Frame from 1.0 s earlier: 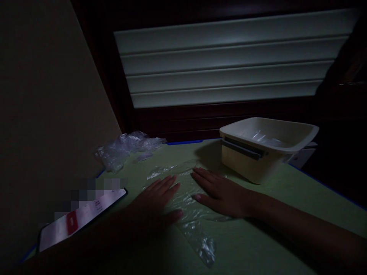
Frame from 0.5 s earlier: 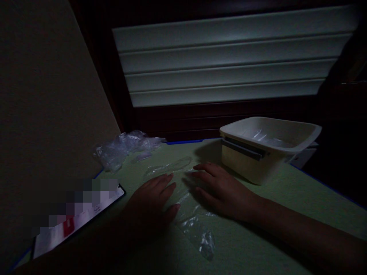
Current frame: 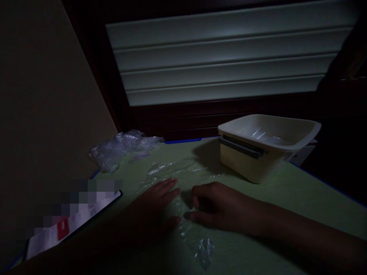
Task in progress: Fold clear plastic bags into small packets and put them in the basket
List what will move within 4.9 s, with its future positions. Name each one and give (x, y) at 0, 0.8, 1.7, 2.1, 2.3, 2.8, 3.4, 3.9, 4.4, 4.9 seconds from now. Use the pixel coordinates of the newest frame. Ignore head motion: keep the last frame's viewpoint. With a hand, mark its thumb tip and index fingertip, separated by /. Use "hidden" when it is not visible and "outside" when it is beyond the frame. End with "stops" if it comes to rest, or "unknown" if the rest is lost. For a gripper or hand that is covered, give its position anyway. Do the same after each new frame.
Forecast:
clear plastic bag: (186, 202) (186, 200) (184, 196) (184, 194) (184, 193) (184, 192) (184, 192) (184, 192) (188, 206) (190, 217)
left hand: (177, 221)/(179, 191) (182, 248)/(188, 224) (178, 222)/(170, 235) (178, 220)/(171, 229) (179, 217)/(171, 223) (175, 214)/(183, 203) (174, 213)/(181, 211) (181, 216)/(177, 223) (173, 208)/(181, 207) (172, 222)/(182, 229)
right hand: (193, 219)/(200, 214) (206, 235)/(204, 233) (190, 223)/(195, 229) (186, 211)/(196, 219) (187, 204)/(198, 213) (189, 198)/(199, 212) (197, 203)/(191, 202) (203, 195)/(203, 198) (198, 204)/(196, 204) (196, 214)/(192, 217)

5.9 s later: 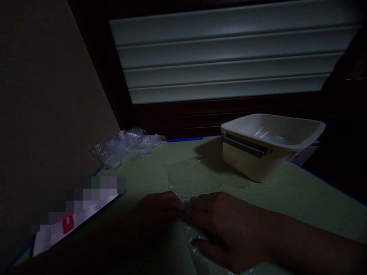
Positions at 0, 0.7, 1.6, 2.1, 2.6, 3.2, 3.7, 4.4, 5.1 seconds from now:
clear plastic bag: (190, 206) (189, 206) (189, 205) (189, 202) (189, 202) (193, 203) (193, 207) (194, 216) (194, 216)
left hand: (176, 216)/(184, 225) (180, 219)/(177, 226) (184, 216)/(176, 225) (185, 220)/(178, 226) (185, 220)/(184, 221) (184, 224)/(185, 226) (180, 211)/(181, 218) (185, 224)/(190, 219) (184, 222)/(190, 217)
right hand: (200, 248)/(194, 235) (202, 235)/(201, 238) (194, 227)/(194, 222) (194, 213)/(192, 218) (198, 210)/(198, 211) (204, 193)/(193, 180) (197, 206)/(194, 211) (199, 210)/(192, 210) unknown

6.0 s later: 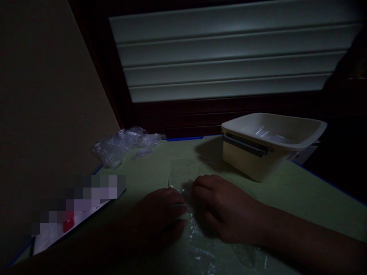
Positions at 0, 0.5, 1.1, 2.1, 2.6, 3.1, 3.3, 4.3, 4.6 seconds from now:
clear plastic bag: (192, 211) (188, 209) (188, 206) (190, 207) (190, 207) (189, 206) (189, 205) (193, 203) (194, 203)
left hand: (183, 220)/(189, 216) (178, 212)/(182, 217) (179, 213)/(181, 214) (186, 233)/(184, 224) (188, 231)/(186, 224) (187, 225)/(187, 223) (190, 229)/(190, 219) (184, 217)/(186, 209) (183, 218)/(185, 208)
right hand: (206, 213)/(196, 208) (211, 239)/(196, 224) (206, 226)/(200, 230) (200, 218)/(199, 224) (200, 218)/(197, 224) (199, 229)/(195, 225) (200, 222)/(195, 222) (204, 199)/(191, 182) (204, 193)/(194, 181)

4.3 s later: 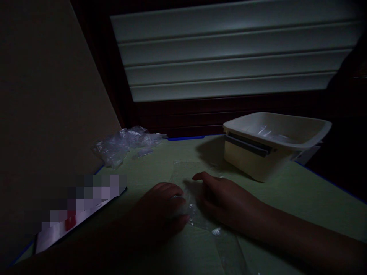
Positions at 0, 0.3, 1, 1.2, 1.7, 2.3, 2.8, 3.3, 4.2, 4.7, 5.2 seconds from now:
clear plastic bag: (195, 203) (195, 203) (195, 201) (191, 199) (194, 199) (193, 199) (192, 199) (189, 199) (189, 190) stops
left hand: (186, 217)/(187, 209) (184, 218)/(186, 208) (184, 208)/(181, 212) (186, 216)/(180, 221) (186, 217)/(181, 221) (183, 211)/(184, 213) (190, 223)/(182, 226) (178, 224)/(177, 229) (177, 226)/(180, 229) (186, 216)/(182, 222) (188, 223)/(181, 226)
right hand: (205, 199)/(192, 182) (206, 193)/(195, 181) (207, 190)/(203, 194) (199, 206)/(194, 207) (209, 196)/(207, 200) (208, 193)/(203, 191) (205, 202)/(204, 203) (215, 230)/(203, 226) (209, 219)/(206, 220) (202, 226)/(200, 220) (199, 210)/(201, 215)

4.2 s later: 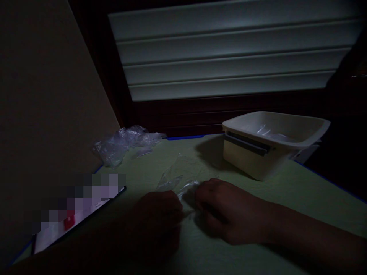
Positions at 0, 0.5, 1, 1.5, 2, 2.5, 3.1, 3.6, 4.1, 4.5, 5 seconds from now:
clear plastic bag: (188, 189) (188, 190) (187, 187) (185, 187) (185, 186) (186, 185) (186, 185) (186, 185) (187, 186) (187, 198) (187, 198)
left hand: (177, 225)/(179, 227) (185, 215)/(182, 221) (187, 222)/(180, 225) (187, 223)/(175, 228) (189, 223)/(175, 228) (180, 215)/(184, 211) (180, 205)/(179, 197) (182, 213)/(176, 221) (181, 211)/(174, 218) (181, 211)/(178, 215) (180, 211)/(175, 220)
right hand: (208, 218)/(205, 219) (201, 225)/(199, 219) (198, 208)/(201, 214) (198, 205)/(201, 209) (196, 197)/(198, 199) (196, 220)/(194, 220) (199, 223)/(192, 220) (199, 220)/(193, 220) (204, 198)/(202, 197) (204, 203)/(189, 204) (202, 199)/(198, 203)

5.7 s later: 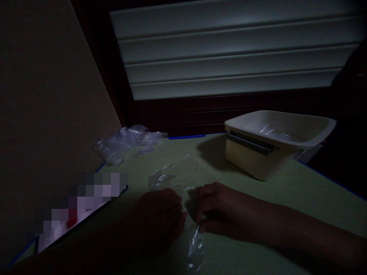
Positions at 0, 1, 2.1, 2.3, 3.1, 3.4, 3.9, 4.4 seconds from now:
clear plastic bag: (188, 196) (186, 188) (187, 186) (186, 186) (189, 184) (184, 183) (184, 182) (187, 184)
left hand: (185, 211)/(179, 219) (182, 209)/(178, 218) (184, 210)/(182, 219) (185, 209)/(183, 215) (183, 209)/(190, 203) (184, 219)/(189, 217) stops
right hand: (201, 231)/(199, 230) (199, 217)/(196, 217) (198, 217)/(203, 225) (200, 210)/(202, 221) (201, 201)/(191, 190) (201, 200)/(199, 201) (202, 205)/(201, 208) (218, 214)/(213, 222)

